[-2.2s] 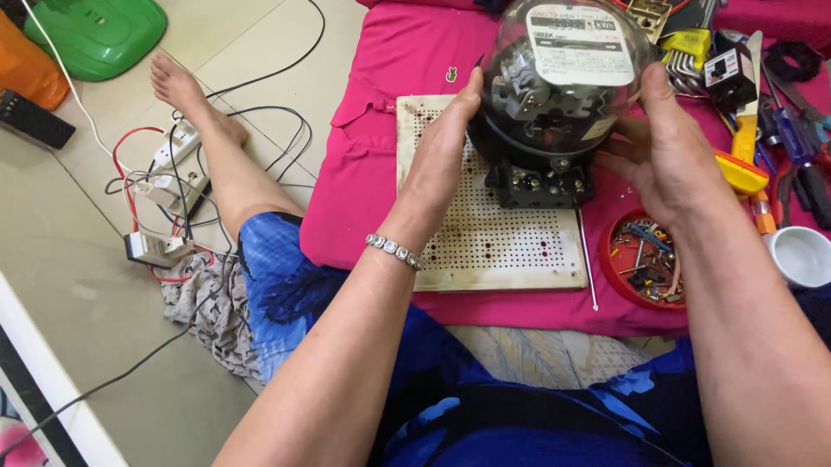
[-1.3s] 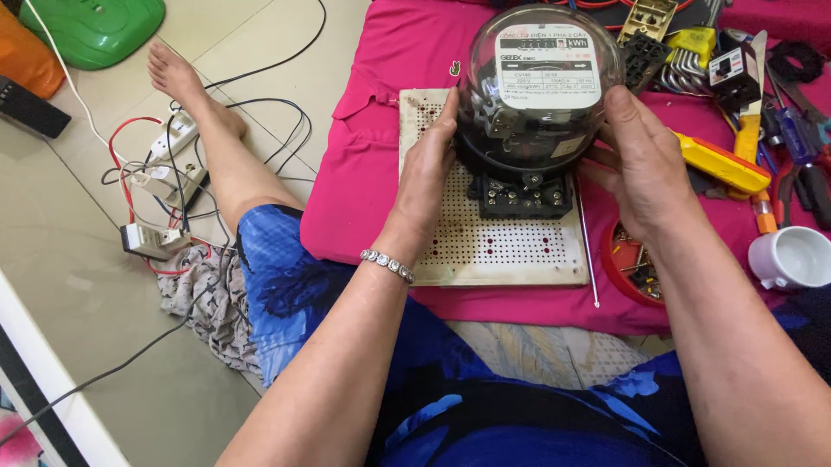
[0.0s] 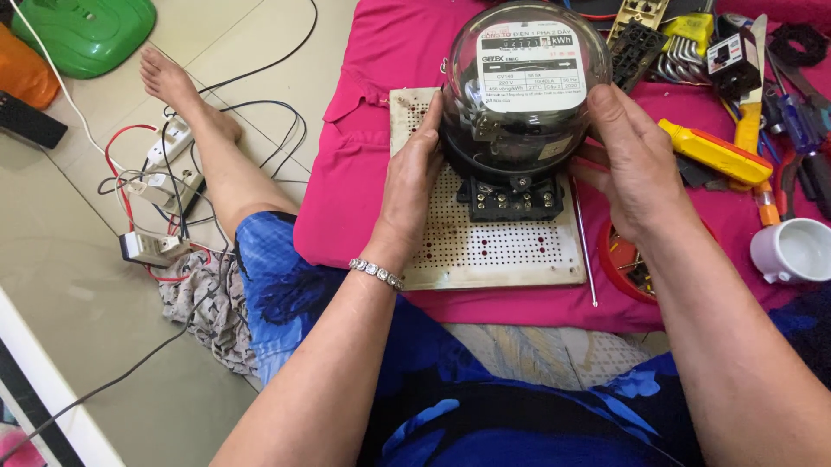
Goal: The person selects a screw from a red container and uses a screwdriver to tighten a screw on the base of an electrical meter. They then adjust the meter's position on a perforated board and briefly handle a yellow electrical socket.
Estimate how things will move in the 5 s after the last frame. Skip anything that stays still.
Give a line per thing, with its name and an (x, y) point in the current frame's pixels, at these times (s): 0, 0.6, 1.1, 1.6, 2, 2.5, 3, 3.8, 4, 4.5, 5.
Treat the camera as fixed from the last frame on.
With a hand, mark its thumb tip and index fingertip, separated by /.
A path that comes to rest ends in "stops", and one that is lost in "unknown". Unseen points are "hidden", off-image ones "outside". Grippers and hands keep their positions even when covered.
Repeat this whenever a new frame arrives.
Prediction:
right hand: (602, 96)/(583, 81) (621, 82)/(582, 82) (611, 88)/(588, 76) (609, 89)/(584, 74) stops

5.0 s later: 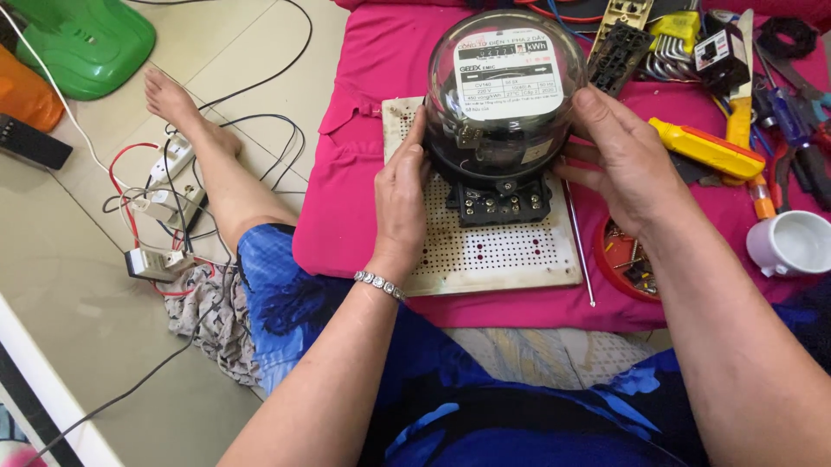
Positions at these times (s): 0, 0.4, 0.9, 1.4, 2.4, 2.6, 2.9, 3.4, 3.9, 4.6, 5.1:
yellow socket with black base: (619, 43) (619, 43) (619, 43) (619, 43) (619, 43) (619, 43) (619, 43) (619, 43) (619, 43) (615, 32) (618, 24)
left hand: (415, 151)/(423, 112) (419, 154)/(421, 111) (422, 156)/(421, 111) (421, 154)/(420, 111) (420, 156)/(421, 113) (420, 156)/(422, 114) (420, 156)/(421, 114) (421, 153)/(423, 111) (448, 187)/(442, 156) (595, 235)/(616, 205) (590, 236)/(611, 202)
right hand: (585, 98)/(560, 85) (622, 142)/(614, 155) (672, 236)/(663, 236) (676, 180)/(681, 176) (675, 172)/(673, 174) (674, 176)/(669, 170) (658, 185)/(663, 185) (668, 177)/(670, 176) (643, 103)/(648, 99) (593, 72)/(618, 90) (599, 63)/(614, 63)

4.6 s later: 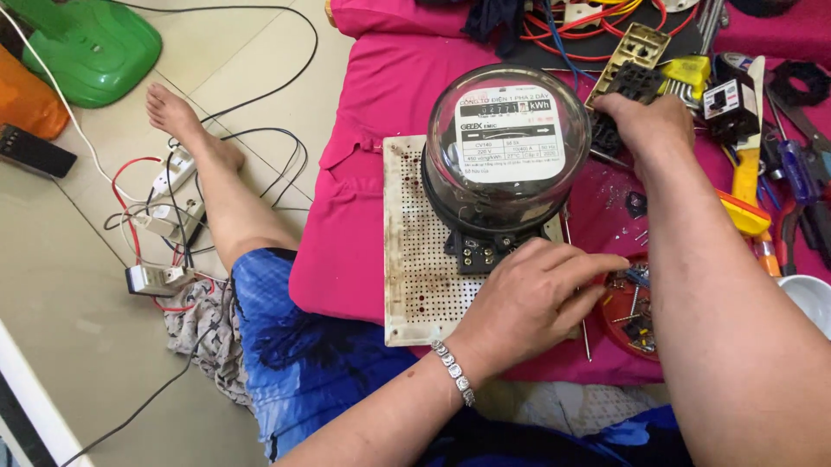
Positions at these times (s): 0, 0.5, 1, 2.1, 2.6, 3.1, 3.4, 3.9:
yellow socket with black base: (628, 75) (636, 68) (664, 154) (607, 285) (605, 300) (572, 299) (565, 309) (588, 289)
left hand: (598, 290)/(621, 262) (592, 290)/(616, 259) (562, 255)/(561, 215) (549, 260)/(562, 226) (562, 279)/(557, 222) (559, 262)/(542, 221) (560, 265)/(537, 224) (595, 307)/(553, 237)
right hand: (603, 102)/(628, 120) (610, 94)/(626, 93) (646, 186)/(634, 160) (606, 254)/(604, 218) (611, 241)/(617, 206) (564, 260)/(577, 205) (574, 262)/(562, 216) (614, 227)/(581, 202)

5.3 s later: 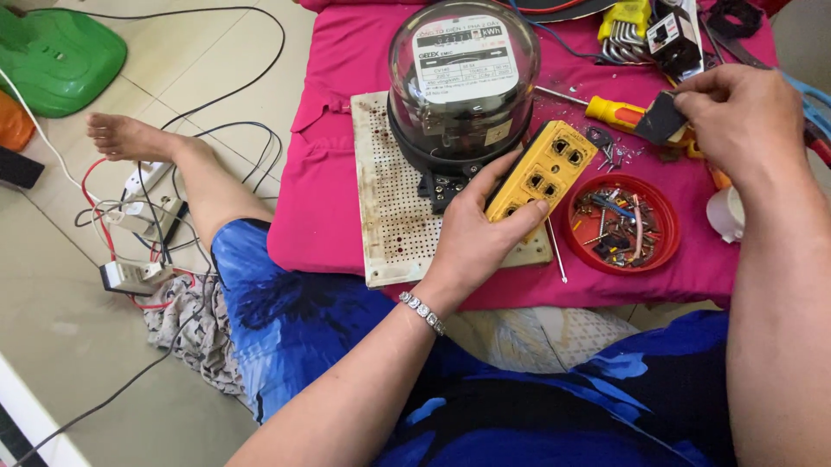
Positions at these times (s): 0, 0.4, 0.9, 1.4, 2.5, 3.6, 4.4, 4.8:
yellow socket with black base: (540, 176) (544, 178) (544, 179) (541, 177) (544, 176) (545, 179) (349, 124) (338, 166)
small flat black piece: (661, 119) (613, 150) (597, 140) (644, 188) (619, 120) (664, 109) stops
left hand: (538, 211)/(518, 155) (540, 212)/(520, 157) (541, 213)/(522, 159) (537, 213)/(517, 158) (541, 213)/(520, 157) (541, 215)/(521, 159) (380, 157)/(327, 127) (348, 179)/(328, 174)
right hand: (688, 104)/(689, 93) (634, 132)/(644, 134) (613, 132)/(623, 132) (661, 173)/(649, 165) (650, 129)/(652, 105) (669, 144)/(670, 137) (541, 138)/(542, 155) (534, 140)/(531, 144)

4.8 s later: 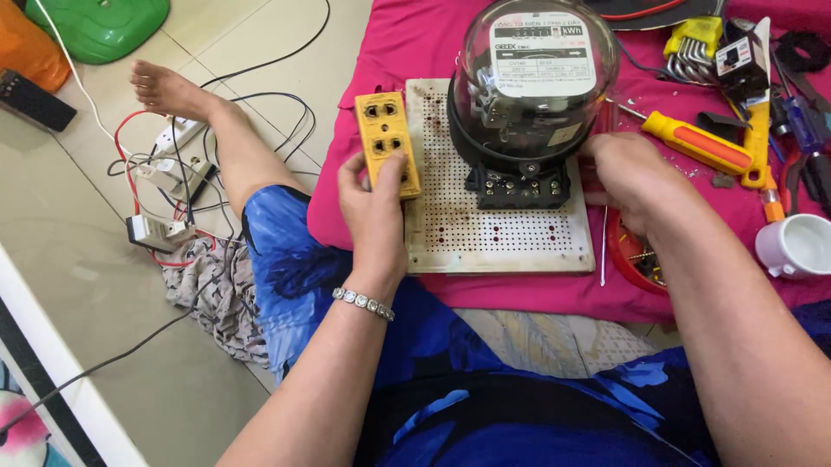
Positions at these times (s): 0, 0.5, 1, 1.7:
yellow socket with black base: (387, 145) (394, 139) (367, 136) (399, 113)
left hand: (397, 160)/(373, 152) (399, 156)/(388, 142) (373, 142)/(365, 143) (409, 132)/(394, 119)
right hand: (586, 143)/(579, 147) (597, 114)/(572, 132) (596, 79)/(578, 122) (614, 91)/(583, 102)

